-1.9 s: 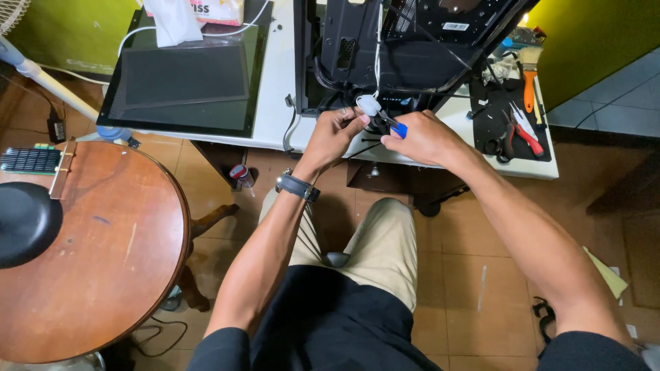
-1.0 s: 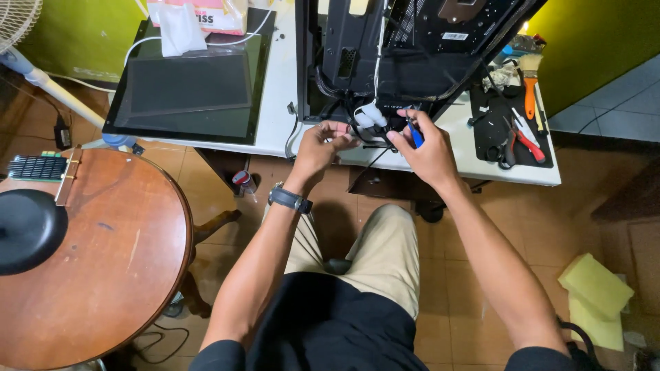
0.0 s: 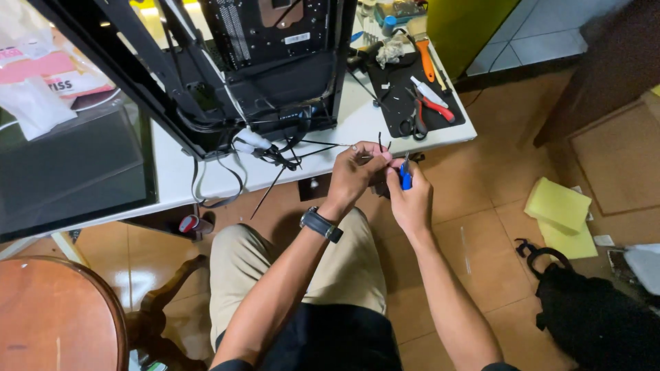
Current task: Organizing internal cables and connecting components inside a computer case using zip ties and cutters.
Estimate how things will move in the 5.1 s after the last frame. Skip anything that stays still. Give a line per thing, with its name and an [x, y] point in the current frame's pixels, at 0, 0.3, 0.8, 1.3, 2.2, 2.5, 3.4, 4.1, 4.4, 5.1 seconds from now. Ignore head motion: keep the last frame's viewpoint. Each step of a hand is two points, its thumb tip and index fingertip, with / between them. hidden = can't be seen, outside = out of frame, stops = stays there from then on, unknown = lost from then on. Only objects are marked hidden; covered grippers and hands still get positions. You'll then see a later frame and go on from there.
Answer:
blue-handled cutters: [405, 174] [418, 110] [378, 94] [349, 116] [355, 126] stops
cable bundle with white connectors: [253, 141] [253, 141] [253, 141] [254, 137] [253, 135] [249, 137] [246, 132] [237, 137] [244, 134] [243, 131]
left hand: [392, 158]/[387, 154] [388, 137]/[386, 128] [257, 166]/[265, 159] [258, 144]/[255, 142] [251, 139]/[253, 144] [244, 140]/[253, 142] [249, 138]/[230, 136] [217, 155]/[205, 143] [227, 135]/[233, 117] [231, 158]/[217, 151]
right hand: [390, 171]/[392, 165] [412, 113]/[415, 110] [369, 93]/[383, 91] [352, 113]/[356, 104] [261, 134]/[261, 132] [257, 136]/[254, 132] [269, 141]/[262, 123] [269, 145]/[266, 137] [278, 144]/[272, 133] [264, 135]/[267, 132]

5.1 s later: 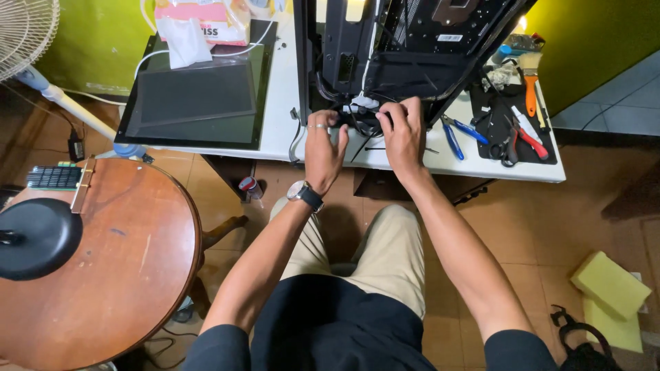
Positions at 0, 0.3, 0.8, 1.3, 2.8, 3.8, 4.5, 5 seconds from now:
cable bundle with white connectors: [364, 105] [374, 107] [380, 112] [377, 122] [388, 121] [383, 120] [391, 107] [394, 105]
left hand: [343, 126]/[335, 116] [369, 133]/[348, 115] [367, 135]/[356, 124] [353, 136]/[355, 125] [376, 121]/[374, 105] [373, 122]/[377, 100] [374, 132]/[376, 120] [381, 121]/[372, 118]
right hand: [377, 114]/[383, 112] [385, 119]/[393, 117] [403, 134]/[399, 127] [405, 153]/[398, 148] [403, 103]/[403, 105] [392, 155]/[393, 143] [399, 120]/[408, 117] [402, 120]/[410, 116]

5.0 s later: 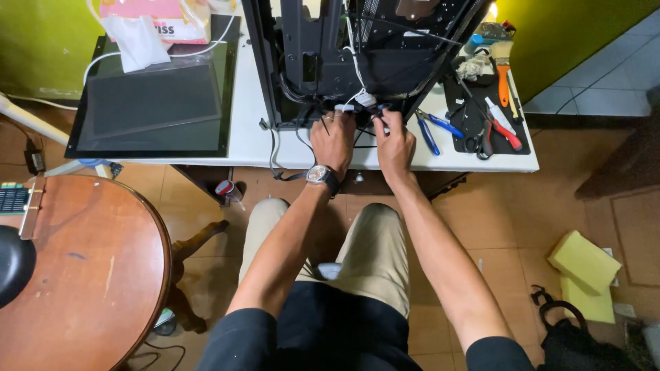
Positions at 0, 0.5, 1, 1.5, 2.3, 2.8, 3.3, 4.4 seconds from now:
cable bundle with white connectors: [364, 101] [357, 102] [353, 102] [357, 102] [351, 110] [344, 104] stops
left hand: [353, 118]/[342, 116] [354, 104]/[349, 122] [353, 104]/[345, 123] [351, 87]/[358, 114] [335, 66]/[289, 27] [318, 58]/[293, 48] [329, 68]/[281, 34] [341, 110]/[330, 82]
right hand: [374, 117]/[381, 113] [374, 111]/[382, 110] [366, 105]/[374, 99] [366, 109]/[375, 103] [361, 118]/[365, 105] [356, 119]/[368, 112] [356, 117]/[362, 116] [372, 114]/[383, 104]

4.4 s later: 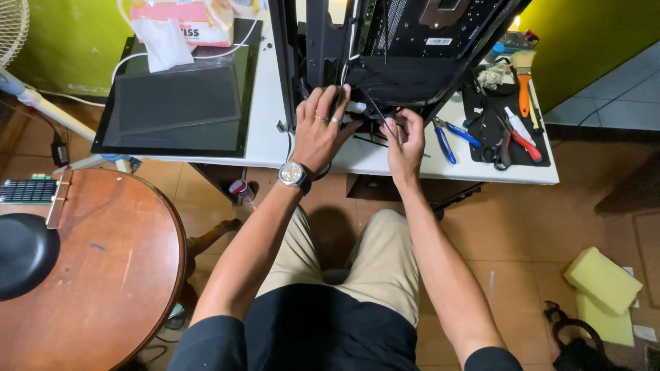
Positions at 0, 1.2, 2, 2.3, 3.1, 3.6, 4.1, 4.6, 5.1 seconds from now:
cable bundle with white connectors: [358, 107] [346, 93] [354, 101] stops
flat black power cable: [288, 170] [288, 170] [295, 150] [256, 171] [321, 160] [332, 150] [324, 136] [359, 134] [378, 133]
left hand: [359, 116]/[350, 88] [345, 116]/[322, 99] [331, 174]/[326, 141] [305, 163]/[286, 146] [347, 179]/[328, 141] [315, 130]/[323, 109] [337, 121]/[329, 99] [335, 110]/[322, 87] [335, 110]/[324, 88]
right hand: [389, 120]/[401, 110] [381, 100]/[389, 100] [386, 107]/[375, 119] [386, 117]/[374, 137] [341, 180]/[352, 161] [356, 176]/[366, 164] [384, 151]/[380, 154] [388, 150]/[392, 160] [398, 148]/[399, 156]

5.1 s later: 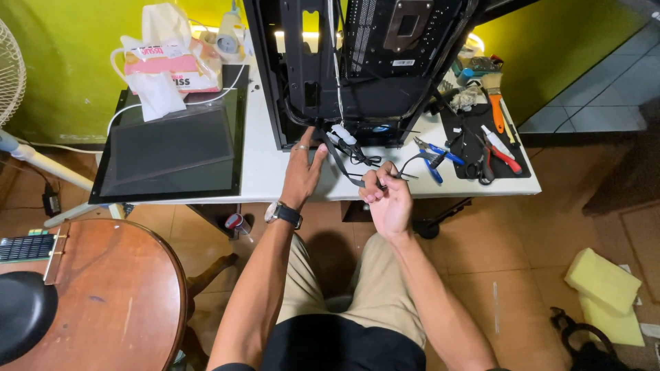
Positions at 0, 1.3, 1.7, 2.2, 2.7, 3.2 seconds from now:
flat black power cable: [365, 183] [368, 182] [348, 209] [334, 222] [335, 209] [315, 207]
left hand: [324, 146]/[312, 126] [355, 194]/[345, 175] [335, 236]/[338, 231] [342, 229]/[350, 205] [325, 216]/[331, 198] [264, 199]/[242, 188]
right hand: [386, 178]/[388, 185] [375, 184]/[370, 176] [360, 205]/[351, 199] [344, 228]/[341, 219] [348, 221]/[342, 200] [425, 171]/[417, 163]

